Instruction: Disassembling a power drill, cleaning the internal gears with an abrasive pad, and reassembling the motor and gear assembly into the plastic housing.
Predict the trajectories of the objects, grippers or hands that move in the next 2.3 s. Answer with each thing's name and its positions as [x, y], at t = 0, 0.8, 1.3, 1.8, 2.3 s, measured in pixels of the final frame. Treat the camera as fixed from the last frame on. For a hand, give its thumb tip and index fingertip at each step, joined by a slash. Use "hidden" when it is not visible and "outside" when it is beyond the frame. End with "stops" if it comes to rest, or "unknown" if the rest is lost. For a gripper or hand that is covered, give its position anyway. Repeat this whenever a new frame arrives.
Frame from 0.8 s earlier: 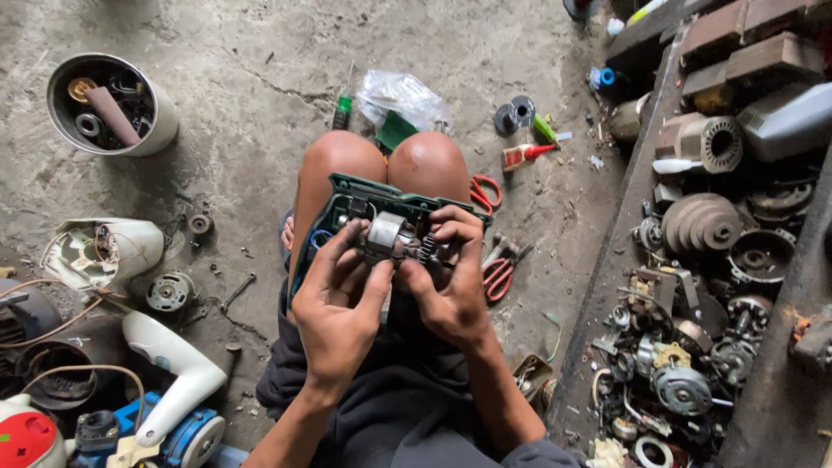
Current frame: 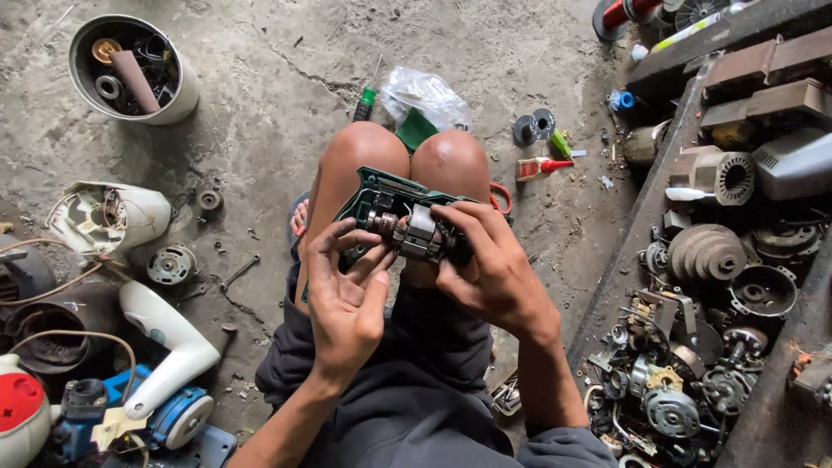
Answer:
left hand: [384, 273]/[350, 220] [383, 242]/[364, 209] [379, 235]/[372, 203] [368, 234]/[364, 190] [377, 237]/[370, 201]
right hand: [445, 259]/[435, 208] [416, 245]/[432, 197] [421, 247]/[441, 215] [431, 244]/[435, 225] [429, 242]/[439, 223]

